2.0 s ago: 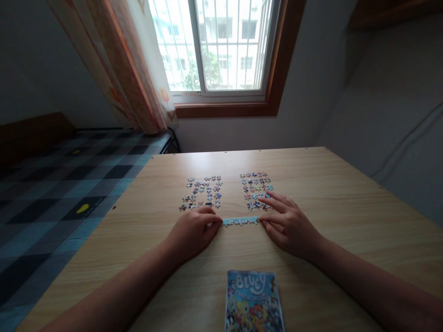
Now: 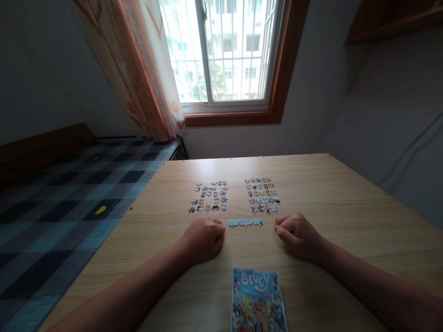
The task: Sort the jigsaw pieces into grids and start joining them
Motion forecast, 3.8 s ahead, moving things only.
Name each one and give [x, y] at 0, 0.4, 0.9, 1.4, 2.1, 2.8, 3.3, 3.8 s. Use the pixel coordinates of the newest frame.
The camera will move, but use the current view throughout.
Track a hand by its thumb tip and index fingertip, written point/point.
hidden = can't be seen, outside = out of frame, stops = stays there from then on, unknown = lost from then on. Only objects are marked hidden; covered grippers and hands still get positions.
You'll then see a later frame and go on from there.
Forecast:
left hand: [217, 237]/[214, 246] [217, 239]/[215, 247] [227, 240]/[216, 249] [229, 240]/[216, 250] [219, 241]/[213, 247] [214, 237]/[215, 245] [213, 238]/[215, 245] [179, 197]/[184, 203]
right hand: [276, 229]/[297, 239] [274, 227]/[295, 239] [272, 229]/[291, 238] [283, 223]/[296, 226] [284, 223]/[297, 227] [282, 221]/[298, 227] [281, 216]/[297, 227] [281, 216]/[298, 226]

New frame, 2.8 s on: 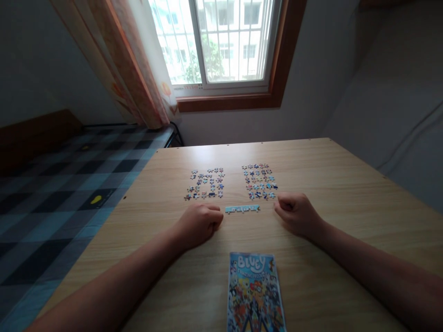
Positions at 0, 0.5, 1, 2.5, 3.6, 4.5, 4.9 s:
left hand: [210, 224]/[210, 232] [208, 225]/[210, 232] [171, 186]/[178, 191] [184, 187]/[189, 187] stops
right hand: [278, 206]/[294, 212] [278, 202]/[293, 212] stops

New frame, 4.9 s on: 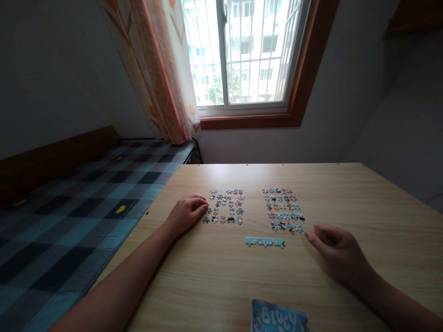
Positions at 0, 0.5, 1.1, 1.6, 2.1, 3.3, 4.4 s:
left hand: [208, 206]/[208, 208] [204, 202]/[205, 205] [203, 201]/[204, 205] [203, 202]/[204, 206] [203, 203]/[203, 206] [203, 202]/[204, 206] [221, 207]/[223, 203]

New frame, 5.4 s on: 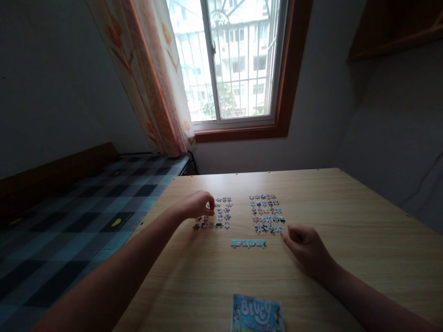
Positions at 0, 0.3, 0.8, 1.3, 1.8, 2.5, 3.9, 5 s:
light blue and yellow jigsaw piece: [211, 208] [236, 226] [247, 246] [256, 266] [256, 266] [267, 252] [264, 247] [264, 249]
left hand: [215, 214]/[212, 212] [238, 227]/[234, 225] [245, 247]/[248, 248] [244, 244]/[249, 245] [247, 246]/[249, 246] [248, 253]/[255, 239] [252, 257]/[263, 241] [244, 245]/[249, 245]
right hand: [283, 234]/[301, 245] [284, 235]/[301, 247] [280, 242]/[295, 255] [275, 257]/[282, 265] [262, 272]/[257, 265] [272, 252]/[270, 252] [271, 246]/[266, 245] [275, 244]/[272, 249]

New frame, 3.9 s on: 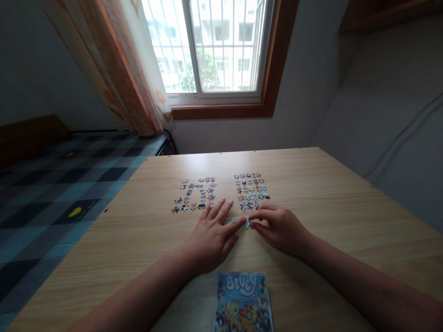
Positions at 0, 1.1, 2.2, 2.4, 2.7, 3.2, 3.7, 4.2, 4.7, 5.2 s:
left hand: [236, 235]/[247, 219] [227, 225]/[232, 225] [230, 247]/[219, 258] [230, 247]/[220, 258] [230, 248]/[219, 259] [230, 249]/[219, 261] [229, 254]/[218, 264] [230, 253]/[218, 263] [217, 205]/[215, 207] [222, 193]/[219, 193]

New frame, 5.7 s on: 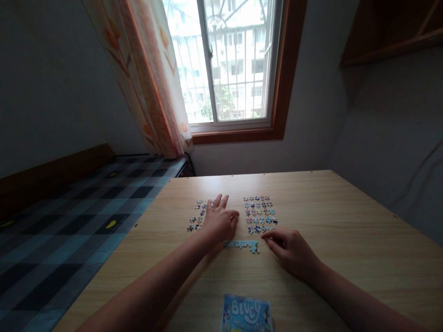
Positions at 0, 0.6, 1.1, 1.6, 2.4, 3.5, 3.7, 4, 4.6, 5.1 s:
pale multicolored jigsaw piece: hidden hidden hidden [238, 223] [254, 245] [261, 258] stops
left hand: [237, 218]/[238, 216] [238, 222]/[235, 221] [238, 221]/[236, 221] [234, 224]/[237, 223] [252, 249]/[252, 242] [249, 260]/[255, 247] [248, 260]/[257, 246] [247, 257]/[258, 247] [245, 256]/[258, 247] [244, 256]/[260, 251]
right hand: [267, 240]/[261, 241] [268, 239]/[262, 240] [268, 238]/[262, 239] [269, 239]/[262, 239] [264, 261]/[256, 259] [267, 260]/[264, 264] [265, 260]/[261, 263] [265, 260]/[260, 261] [268, 250]/[261, 250] [267, 249]/[261, 249]

